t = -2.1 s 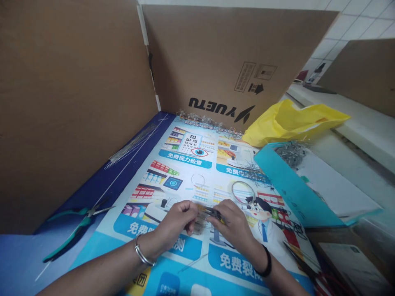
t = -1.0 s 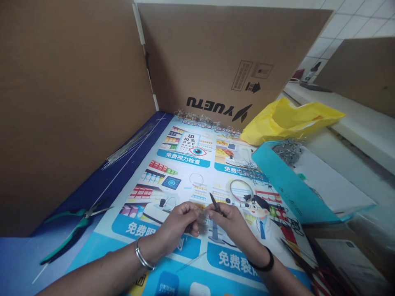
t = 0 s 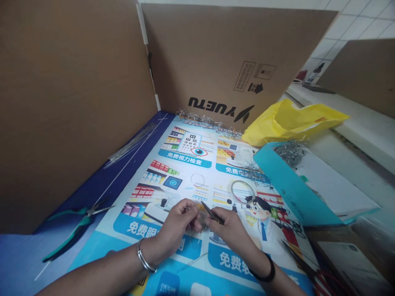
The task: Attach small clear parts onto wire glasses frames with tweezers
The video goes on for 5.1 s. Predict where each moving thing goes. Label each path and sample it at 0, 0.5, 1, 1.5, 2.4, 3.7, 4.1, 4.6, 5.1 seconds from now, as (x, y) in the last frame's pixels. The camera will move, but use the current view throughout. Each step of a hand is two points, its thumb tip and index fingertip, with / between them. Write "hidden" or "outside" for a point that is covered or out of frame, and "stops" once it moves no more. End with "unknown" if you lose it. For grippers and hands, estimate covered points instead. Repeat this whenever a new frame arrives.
left hand: (199, 205)/(197, 212) (200, 207)/(197, 215) (197, 204)/(195, 212) (196, 209)/(203, 205) (193, 205)/(196, 208) (192, 211)/(195, 217) (193, 208)/(199, 210) (195, 208)/(201, 211) (198, 210)/(203, 213)
right hand: (208, 219)/(214, 226) (208, 218)/(215, 225) (209, 219)/(213, 224) (208, 220)/(211, 224) (206, 218)/(211, 224) (205, 219)/(211, 226) (205, 220)/(211, 226) (205, 219)/(205, 221) (203, 214)/(205, 218)

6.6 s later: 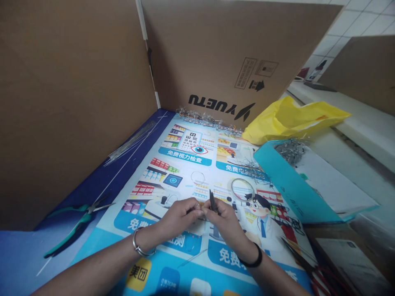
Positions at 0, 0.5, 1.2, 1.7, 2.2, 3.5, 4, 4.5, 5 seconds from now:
small dark pointed pliers: (214, 204) (213, 212) (212, 214) (212, 215) (209, 200) (201, 193) stops
thin wire glasses frame: (203, 215) (201, 212) (201, 214) (201, 215) (194, 204) (191, 196) (186, 195) stops
left hand: (201, 211)/(197, 217) (200, 207)/(196, 213) (202, 209)/(206, 210) (202, 211)/(207, 212) (194, 191)/(196, 195) (192, 186)/(189, 187) (189, 180)/(188, 189) (189, 183)/(189, 188) (186, 181)/(186, 188)
right hand: (204, 209)/(204, 211) (211, 214)/(213, 220) (218, 217)/(215, 217) (216, 218)/(217, 222) (209, 203)/(212, 210) (197, 193)/(200, 202) stops

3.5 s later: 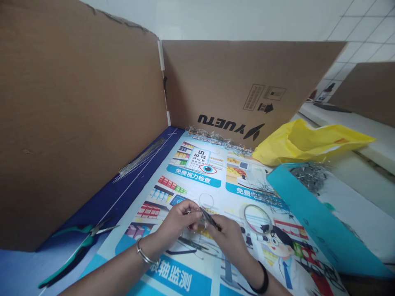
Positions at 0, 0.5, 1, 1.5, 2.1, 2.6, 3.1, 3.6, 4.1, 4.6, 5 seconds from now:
small dark pointed pliers: (210, 220) (210, 221) (209, 222) (208, 222) (210, 224) (212, 229) (216, 228) (218, 222) (214, 219) (215, 219) (220, 220)
left hand: (201, 213)/(197, 213) (198, 206)/(197, 216) (198, 209)/(197, 214) (195, 207)/(195, 214) (193, 208)/(193, 216) (195, 211)/(195, 219) (193, 203)/(192, 214) (198, 211)/(194, 220) (200, 214)/(196, 224) (202, 216)/(198, 226) (200, 220)/(200, 228)
right hand: (206, 221)/(209, 232) (205, 222)/(206, 230) (205, 221)/(208, 231) (206, 224)/(206, 231) (210, 228)/(207, 229) (215, 231)/(217, 236) (218, 231)/(221, 237) (216, 226)/(219, 233) (207, 223)/(208, 229) stops

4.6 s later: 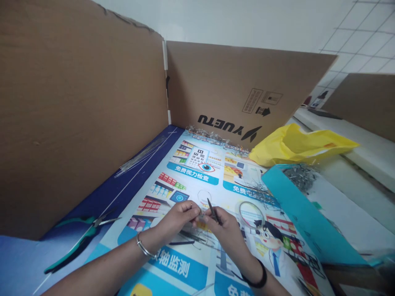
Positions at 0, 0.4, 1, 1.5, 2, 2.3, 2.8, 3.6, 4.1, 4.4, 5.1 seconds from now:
small dark pointed pliers: (214, 213) (218, 213) (217, 216) (215, 216) (213, 215) (212, 216) (213, 216) (221, 212) (230, 208) (234, 207) (224, 215)
thin wire glasses frame: (201, 219) (204, 221) (203, 224) (203, 226) (202, 227) (202, 228) (203, 228) (205, 218) (209, 218) (211, 216) (206, 218)
left hand: (201, 209)/(197, 218) (199, 212)/(200, 220) (201, 221)/(200, 225) (202, 219)/(199, 225) (203, 219)/(200, 225) (203, 219)/(199, 225) (204, 216)/(201, 225) (203, 210)/(203, 218) (204, 221)/(205, 212) (206, 221)/(206, 216) (202, 212)/(201, 217)
right hand: (206, 217)/(205, 219) (208, 215)/(208, 219) (207, 218)/(207, 222) (206, 219)/(203, 220) (207, 220)/(205, 222) (206, 221)/(204, 222) (208, 219)/(209, 224) (214, 213)/(213, 216) (221, 209)/(221, 213) (224, 208)/(224, 211) (216, 216)/(216, 220)

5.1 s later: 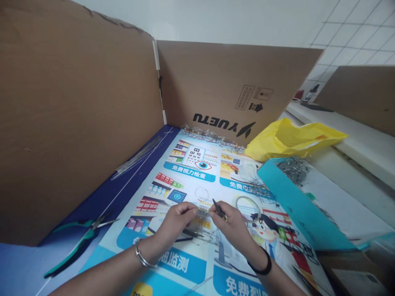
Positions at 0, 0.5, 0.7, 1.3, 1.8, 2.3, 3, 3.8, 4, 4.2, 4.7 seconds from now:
small dark pointed pliers: (220, 210) (213, 214) (213, 214) (216, 210) (209, 215) (212, 219) (211, 221) (214, 221) (213, 222) (211, 216) (209, 216)
thin wire glasses frame: (203, 215) (202, 217) (202, 219) (204, 218) (198, 218) stops
left hand: (198, 209)/(198, 213) (198, 215)/(197, 219) (199, 217)/(200, 222) (203, 218)/(200, 217) (195, 205)/(194, 216) (194, 208)/(194, 216) (193, 209)/(195, 215) (193, 212)/(195, 217) (192, 211)/(194, 217) (189, 207)/(191, 215) (192, 210)/(193, 215)
right hand: (212, 212)/(212, 216) (207, 216)/(210, 221) (206, 216)/(209, 222) (209, 213)/(210, 216) (205, 220)/(205, 223) (216, 223)/(218, 224) (217, 224)/(219, 226) (220, 223)/(222, 227) (219, 223)/(221, 227) (211, 219)/(213, 226) (201, 220)/(202, 225)

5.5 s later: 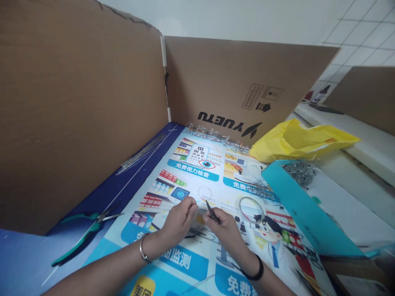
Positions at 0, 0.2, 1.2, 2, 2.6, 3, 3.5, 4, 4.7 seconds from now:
small dark pointed pliers: (212, 214) (212, 214) (212, 214) (214, 218) (215, 220) (216, 218) (216, 219) (216, 223) (213, 226)
thin wire glasses frame: (201, 215) (201, 215) (200, 215) (200, 219) (200, 220) (201, 220) (201, 220) (202, 225) (201, 227)
left hand: (195, 205)/(195, 211) (195, 207)/(197, 212) (195, 207)/(197, 212) (197, 212)/(199, 217) (198, 215)/(200, 220) (199, 212)/(198, 217) (199, 210)/(201, 216) (199, 213)/(200, 217) (201, 215)/(199, 219)
right hand: (206, 216)/(208, 223) (207, 216)/(208, 222) (211, 219)/(210, 221) (221, 220)/(222, 225) (216, 222)/(221, 229) (218, 221)/(222, 229) (219, 223)/(222, 230) (216, 229)/(220, 235) (209, 231)/(213, 236)

